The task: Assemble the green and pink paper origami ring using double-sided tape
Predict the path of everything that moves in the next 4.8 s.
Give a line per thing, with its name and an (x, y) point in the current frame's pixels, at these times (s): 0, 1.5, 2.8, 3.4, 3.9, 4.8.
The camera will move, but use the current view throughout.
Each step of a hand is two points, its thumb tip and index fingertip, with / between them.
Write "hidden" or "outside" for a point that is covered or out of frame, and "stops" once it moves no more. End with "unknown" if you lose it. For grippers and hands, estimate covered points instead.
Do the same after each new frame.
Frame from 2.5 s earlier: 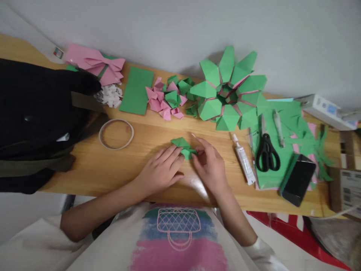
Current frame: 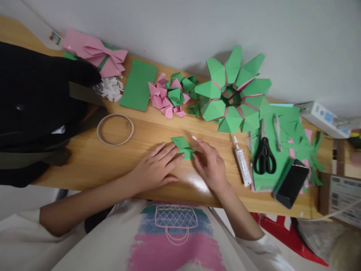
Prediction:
small white double-sided tape strip: (195, 138) (184, 150) stops
left hand: (179, 178)/(183, 156) (177, 172)/(183, 152) (176, 170)/(182, 153) (176, 170)/(183, 153) (174, 170)/(182, 151) (175, 165)/(181, 149)
right hand: (195, 154)/(197, 139) (190, 150)/(186, 152) (188, 148)/(186, 151) (192, 154)/(185, 150) (190, 153)/(182, 149) (192, 156)/(186, 150)

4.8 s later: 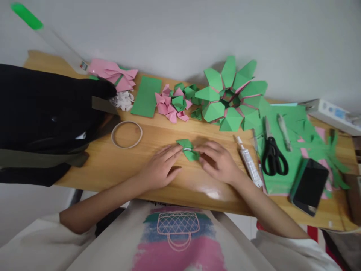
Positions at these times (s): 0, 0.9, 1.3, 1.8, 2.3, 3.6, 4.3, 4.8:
folded green paper unit: (188, 149) hidden hidden hidden (239, 103) hidden hidden hidden

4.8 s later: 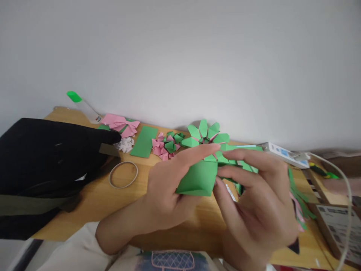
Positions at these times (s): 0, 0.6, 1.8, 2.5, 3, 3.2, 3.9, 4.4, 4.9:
folded green paper unit: (202, 178) (201, 169) (124, 204) (161, 179) (207, 175) (212, 172) (220, 167) stops
left hand: (200, 175)/(232, 148) (198, 161)/(214, 152) (122, 202)/(128, 193) (161, 185)/(166, 168) (209, 159)/(212, 163) (211, 158)/(214, 161) (217, 156)/(221, 157) (218, 154)/(222, 165) (222, 170)/(223, 157)
right hand: (218, 174)/(215, 174) (217, 182)/(210, 193) (114, 136)/(118, 129) (187, 179)/(178, 182) (223, 173)/(222, 167) (222, 167)/(226, 147) (223, 158)/(222, 164) (223, 158)/(225, 171) (224, 158)/(223, 166)

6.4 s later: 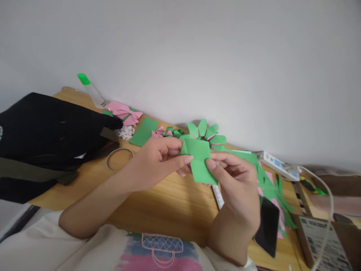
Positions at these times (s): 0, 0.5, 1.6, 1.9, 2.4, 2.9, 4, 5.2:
folded green paper unit: (200, 160) (202, 171) (198, 171) (197, 170) (195, 175) (203, 168) (202, 164) (195, 158)
left hand: (196, 159)/(196, 164) (193, 162)/(205, 163) (199, 162)/(195, 168) (200, 163)/(190, 170) (195, 163)/(184, 173) (207, 159)/(197, 156) (199, 171)/(203, 150) (195, 159)/(189, 167)
right hand: (208, 160)/(210, 157) (210, 163)/(210, 160) (203, 157)/(202, 164) (203, 158)/(203, 165) (200, 164)/(197, 171) (214, 176)/(218, 148) (201, 175)/(208, 169) (203, 165)/(198, 163)

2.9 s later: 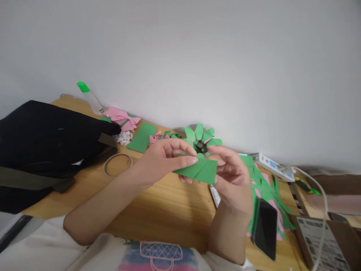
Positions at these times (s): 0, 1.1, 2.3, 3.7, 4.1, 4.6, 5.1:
folded green paper unit: (199, 169) (199, 167) (192, 161) (203, 163) (201, 161) (197, 171) (196, 172)
left hand: (202, 161)/(194, 159) (196, 173)/(200, 153) (192, 162)/(186, 170) (197, 164)/(200, 148) (202, 172)/(192, 173) (195, 169)/(174, 183) (195, 171)/(173, 185)
right hand: (209, 177)/(212, 151) (198, 177)/(204, 171) (200, 167)/(195, 166) (201, 164)/(211, 147) (200, 164)/(207, 146) (200, 173)/(204, 181) (203, 167)/(202, 174)

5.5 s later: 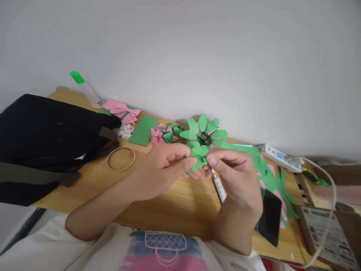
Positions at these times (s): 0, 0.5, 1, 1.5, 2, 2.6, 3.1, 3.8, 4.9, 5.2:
folded green paper unit: (199, 160) (199, 161) (201, 161) (198, 156) (196, 159) (198, 161) (192, 162) (170, 137) stops
left hand: (199, 159)/(184, 175) (198, 160)/(191, 177) (197, 162)/(180, 178) (196, 156)/(192, 168) (194, 163)/(202, 154) (199, 159)/(202, 160) (191, 158)/(190, 167) (122, 157)/(112, 138) (183, 128)/(190, 131) (191, 128)/(194, 127)
right hand: (207, 158)/(206, 161) (204, 160)/(202, 164) (204, 161)/(204, 165) (204, 157)/(205, 159) (205, 162)/(206, 164) (207, 163)/(205, 165) (195, 166)/(193, 168) (163, 154)/(160, 145) (235, 137)/(235, 141) (233, 143)/(234, 148)

